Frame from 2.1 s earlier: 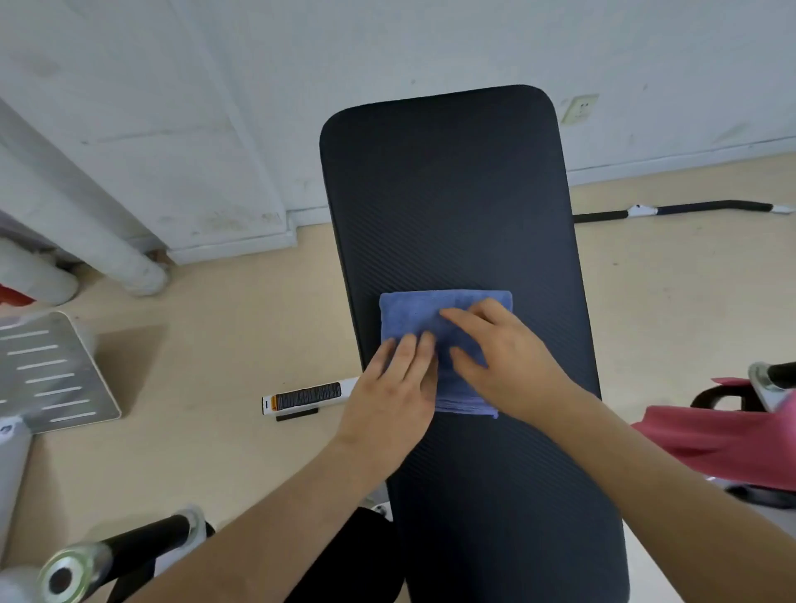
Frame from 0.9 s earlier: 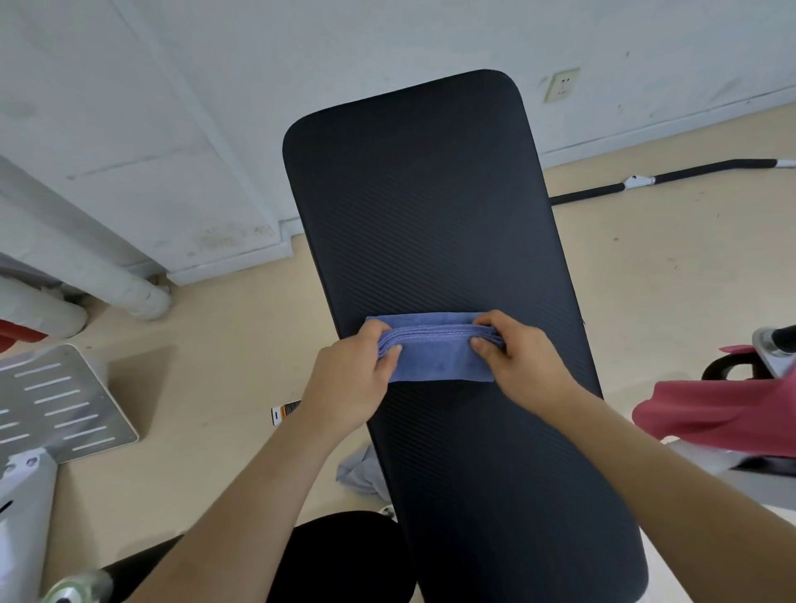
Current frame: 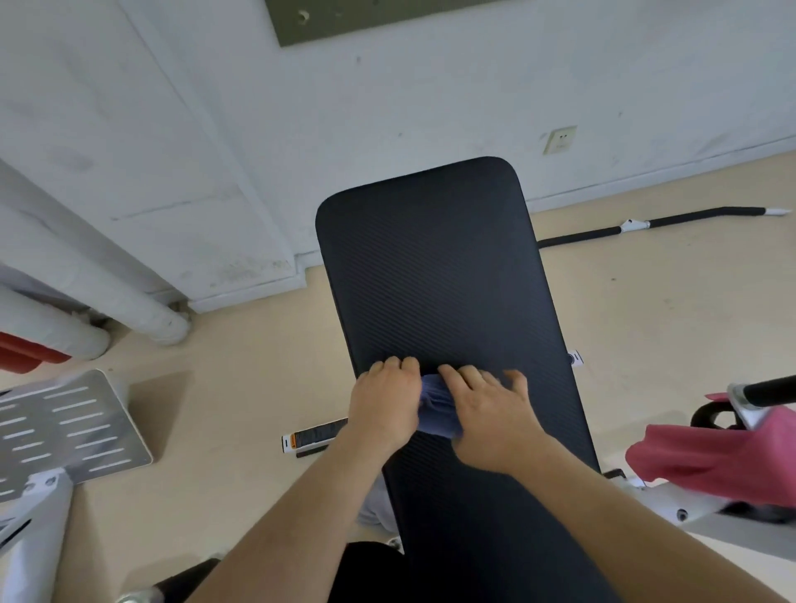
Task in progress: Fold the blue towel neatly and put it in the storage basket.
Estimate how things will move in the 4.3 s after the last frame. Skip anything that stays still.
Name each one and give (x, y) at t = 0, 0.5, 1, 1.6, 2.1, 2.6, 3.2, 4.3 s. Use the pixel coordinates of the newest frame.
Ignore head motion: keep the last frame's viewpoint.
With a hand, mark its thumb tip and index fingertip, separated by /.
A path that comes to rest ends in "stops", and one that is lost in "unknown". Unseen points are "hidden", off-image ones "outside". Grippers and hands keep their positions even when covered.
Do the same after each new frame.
small blue towel: (437, 407) outside hidden hidden hidden hidden hidden outside
left hand: (417, 390)/(412, 372) (193, 579)/(160, 482) unknown
right hand: (454, 432)/(445, 364) outside/(193, 556) unknown

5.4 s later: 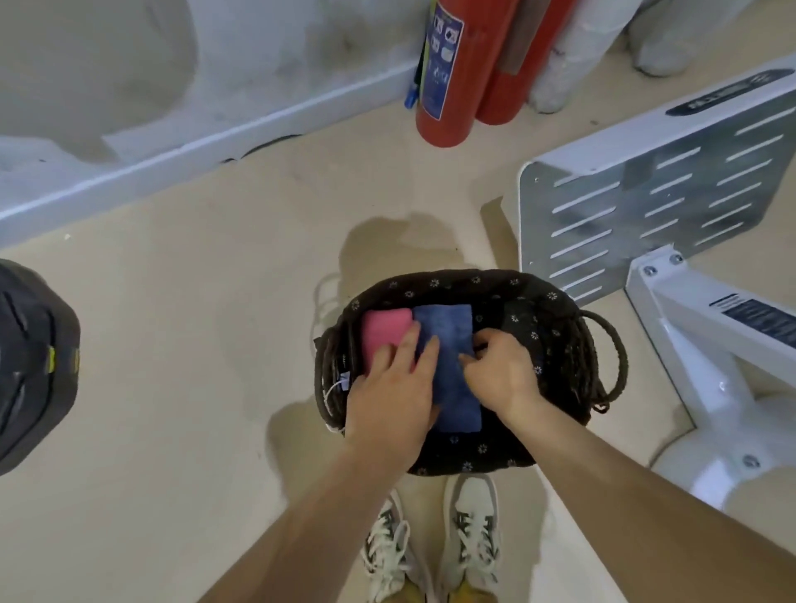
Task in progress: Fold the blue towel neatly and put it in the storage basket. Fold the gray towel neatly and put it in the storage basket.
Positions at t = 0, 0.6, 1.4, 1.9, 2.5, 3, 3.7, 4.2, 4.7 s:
small blue towel: (449, 364) (448, 329) (448, 355) stops
left hand: (439, 395)/(435, 325) (446, 389)/(456, 323) unknown
right hand: (459, 353)/(460, 350) (454, 397)/(450, 336) unknown

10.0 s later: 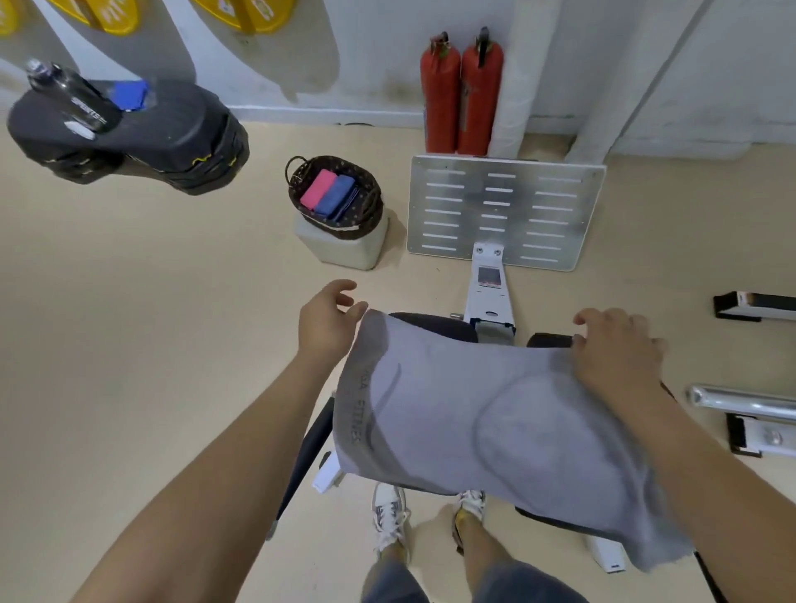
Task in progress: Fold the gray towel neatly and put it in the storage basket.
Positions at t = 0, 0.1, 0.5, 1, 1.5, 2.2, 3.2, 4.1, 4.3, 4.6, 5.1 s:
gray towel: (498, 420) (495, 429) (489, 420) (479, 431) (493, 428) (560, 431) (580, 427) (603, 455) (587, 457) (531, 458) (463, 482)
left hand: (359, 306)/(353, 294) (345, 340)/(335, 330) (337, 420)/(336, 426) (343, 410)/(346, 389) (477, 411)/(487, 400) (706, 434)/(681, 429) (745, 464)/(729, 452) outside outside (668, 536)/(686, 532) (425, 584)/(433, 580)
right hand: (579, 334)/(573, 322) (531, 334)/(522, 326) (386, 369)/(389, 371) (404, 364)/(399, 352) (748, 463)/(744, 432) (711, 463)/(707, 442) (767, 465)/(768, 476) outside outside (771, 379)/(781, 377) (552, 330)/(535, 333)

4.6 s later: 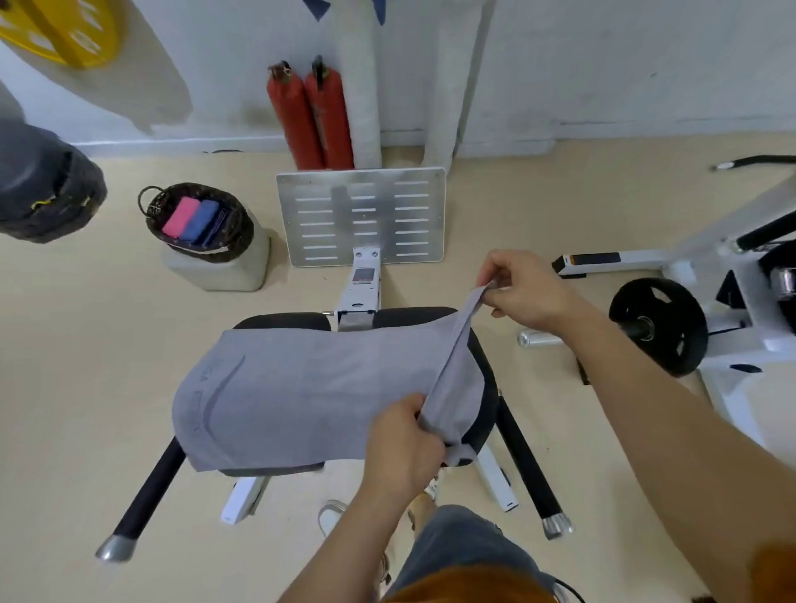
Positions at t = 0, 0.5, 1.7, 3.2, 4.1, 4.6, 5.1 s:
gray towel: (330, 395) (275, 430) (259, 401) (228, 379) (131, 440) outside outside
left hand: (437, 427)/(445, 419) (250, 526)/(249, 517) (165, 451)/(166, 432) (188, 312)/(185, 308) outside outside unknown
right hand: (489, 296)/(485, 291) (331, 289)/(324, 295) (225, 318)/(230, 322) (207, 310)/(189, 304) (233, 400)/(211, 396) outside (144, 582)/outside

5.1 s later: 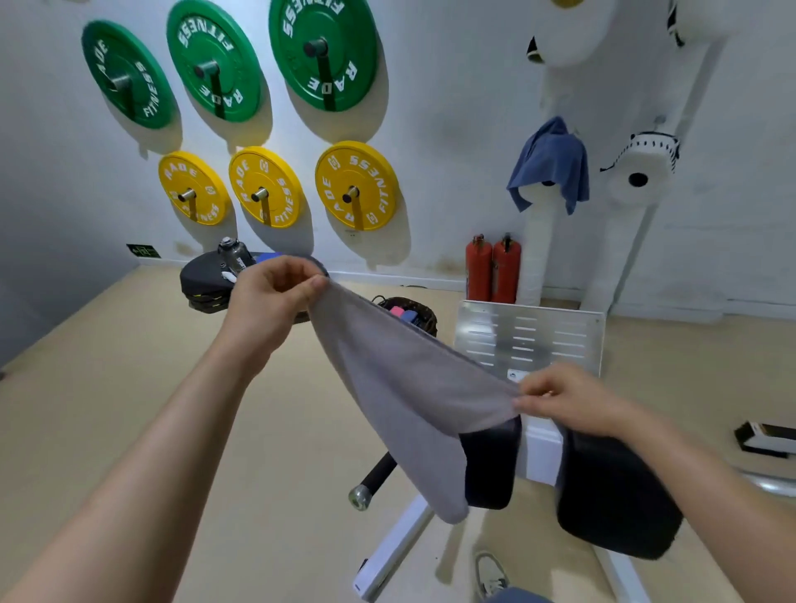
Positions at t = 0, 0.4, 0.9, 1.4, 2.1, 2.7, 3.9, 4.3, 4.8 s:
gray towel: (410, 385) (476, 346) (516, 286) (474, 387) (462, 382) (484, 362) (490, 389) (481, 413) (484, 386)
left hand: (327, 279)/(328, 282) (381, 301)/(384, 302) (442, 265)/(445, 263) (425, 419)/(436, 422) (487, 419)/(497, 406) (520, 353)/(520, 353) (417, 402)/(422, 400) (403, 433)/(408, 432) (415, 366)/(419, 367)
right hand: (505, 407)/(515, 421) (589, 314)/(588, 303) (601, 269)/(604, 260) (570, 392)/(557, 387) (541, 409)/(534, 400) (516, 389)/(510, 380) (582, 427)/(575, 428) (581, 473)/(574, 470) (569, 391)/(564, 393)

